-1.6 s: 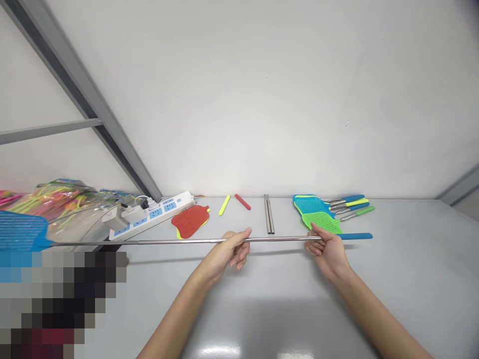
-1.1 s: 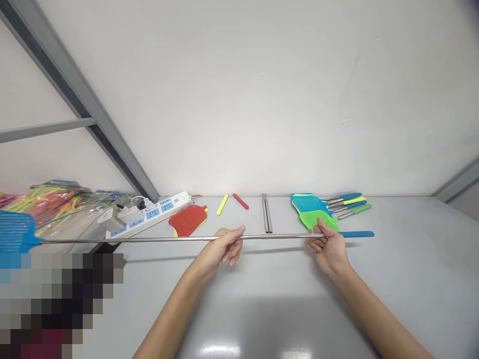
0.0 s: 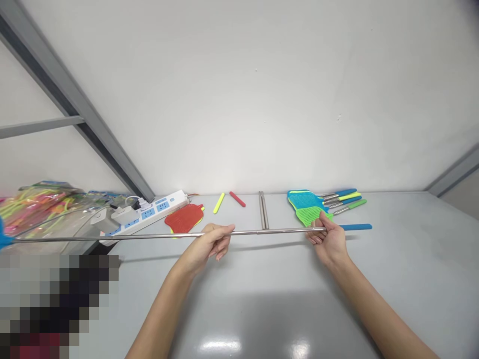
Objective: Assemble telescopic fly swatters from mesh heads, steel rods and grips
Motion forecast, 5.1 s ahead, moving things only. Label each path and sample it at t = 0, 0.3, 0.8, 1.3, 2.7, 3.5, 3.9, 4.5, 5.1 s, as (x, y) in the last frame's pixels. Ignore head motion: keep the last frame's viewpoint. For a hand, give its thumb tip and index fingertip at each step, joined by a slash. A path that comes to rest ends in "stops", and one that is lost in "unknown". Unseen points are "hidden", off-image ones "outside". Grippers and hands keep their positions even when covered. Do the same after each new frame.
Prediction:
blue telescopic fly swatter: (163, 235) (158, 242) (181, 247) (187, 248) (290, 227) (312, 239) (323, 242) (324, 242) (331, 241)
left hand: (234, 227)/(212, 252) (241, 230)/(223, 255) (253, 236)/(247, 266) (259, 237)/(260, 261) (228, 226)/(240, 231) (259, 235)/(267, 252) (263, 239)/(274, 254) (215, 227)/(241, 237) (202, 228)/(218, 232)
right hand: (322, 210)/(325, 230) (322, 214)/(328, 234) (292, 228)/(287, 241) (276, 244)/(276, 248) (303, 224)/(300, 223) (289, 230)/(282, 241) (282, 235)/(284, 255) (288, 231)/(290, 246) (289, 230)/(289, 246)

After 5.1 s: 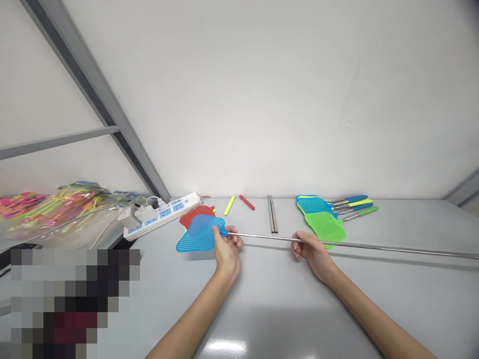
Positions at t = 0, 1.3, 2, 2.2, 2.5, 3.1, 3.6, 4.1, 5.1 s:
blue telescopic fly swatter: (341, 244) (341, 244) (334, 246) (333, 247) (331, 248) (330, 257) (332, 260) (337, 257) (345, 252)
left hand: (216, 226)/(230, 231) (215, 238)/(231, 244) (218, 242)/(236, 246) (219, 244)/(237, 247) (221, 247)/(241, 251) (228, 253)/(252, 259) (231, 256)/(256, 263) (235, 260)/(259, 264) (246, 245)/(262, 251)
right hand: (298, 233)/(298, 247) (294, 235)/(284, 258) (292, 240)/(285, 264) (291, 240)/(284, 264) (290, 242)/(282, 267) (284, 249)/(280, 284) (283, 252)/(280, 291) (281, 252)/(272, 287) (284, 241)/(272, 264)

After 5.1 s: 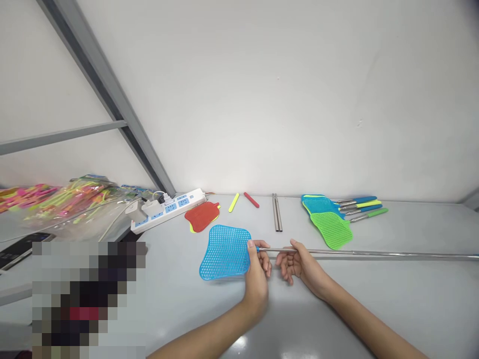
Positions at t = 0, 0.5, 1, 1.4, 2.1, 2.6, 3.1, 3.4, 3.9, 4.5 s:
left hand: (251, 242)/(266, 249) (250, 236)/(262, 244) (247, 234)/(257, 243) (247, 232)/(258, 242) stops
right hand: (290, 239)/(277, 262) (296, 234)/(287, 250) (300, 232)/(292, 245) (296, 235)/(289, 249) (295, 235)/(288, 250) (295, 236)/(289, 250) (296, 235)/(289, 250) (296, 235)/(288, 250) (297, 235)/(289, 249) (299, 232)/(295, 246)

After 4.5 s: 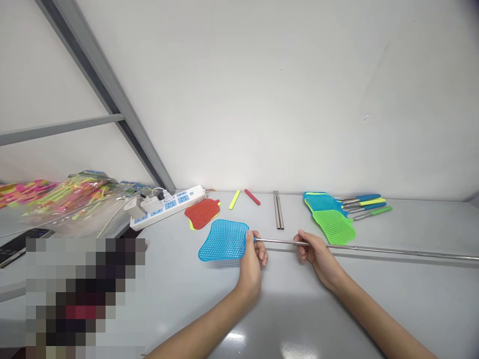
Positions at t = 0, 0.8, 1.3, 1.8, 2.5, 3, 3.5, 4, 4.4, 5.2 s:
blue telescopic fly swatter: (352, 248) (355, 244) (352, 245) (349, 246) (347, 255) (344, 264) (345, 269) (347, 269) (350, 255) (352, 257)
left hand: (251, 230)/(261, 239) (252, 230)/(261, 238) (253, 230)/(261, 238) (247, 229)/(256, 237) (243, 245)/(257, 236) (245, 251)/(264, 242) (248, 254)/(270, 247) (250, 253)/(269, 243) (255, 247)/(274, 240) (246, 229)/(256, 225)
right hand: (302, 231)/(297, 245) (319, 225)/(313, 232) (320, 226)/(313, 233) (333, 227)/(327, 235) (326, 234)/(315, 228) (317, 245)/(305, 240) (302, 249)/(288, 247) (298, 248)/(281, 240) (305, 235)/(283, 231) (297, 232)/(282, 234)

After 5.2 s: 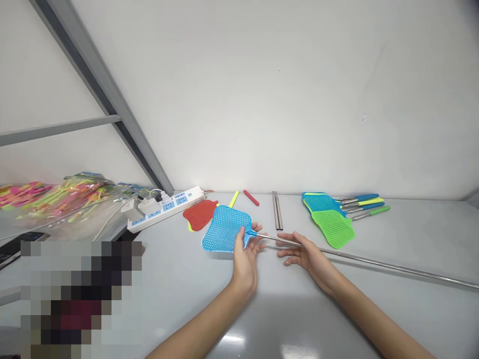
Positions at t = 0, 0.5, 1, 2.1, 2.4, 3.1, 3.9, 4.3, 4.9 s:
blue telescopic fly swatter: (352, 257) (367, 253) (371, 256) (371, 249) (368, 242) (353, 224) (343, 239) (350, 240) (356, 241)
left hand: (245, 230)/(255, 226) (224, 217)/(215, 207) (268, 242)/(261, 213) (262, 242)/(265, 225) (265, 244)/(268, 240) (274, 250)/(271, 252) (286, 269)/(275, 277) stops
right hand: (296, 233)/(281, 235) (307, 228)/(294, 229) (305, 233)/(296, 233) (300, 236)/(294, 240) (303, 235)/(297, 240) (326, 220)/(320, 221) (342, 227)/(351, 237) (344, 233)/(350, 245) (335, 238)/(341, 252)

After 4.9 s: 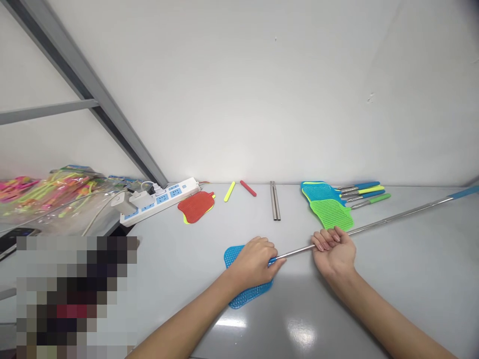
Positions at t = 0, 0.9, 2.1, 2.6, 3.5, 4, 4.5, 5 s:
blue telescopic fly swatter: (355, 231) (354, 237) (349, 233) (347, 232) (342, 231) (344, 230) (341, 233) (339, 233)
left hand: (285, 262)/(274, 268) (289, 266)/(272, 267) (288, 258)/(282, 261) (286, 256)/(279, 263) (285, 255)/(275, 260) (285, 255)/(274, 260) (285, 256)/(273, 261) (285, 255)/(277, 260)
right hand: (333, 228)/(339, 242) (324, 233)/(330, 249) (324, 228)/(327, 240) (326, 226)/(327, 234) (336, 224)/(334, 224) (354, 219)/(349, 217) (349, 220)/(350, 223) (344, 220)/(349, 224)

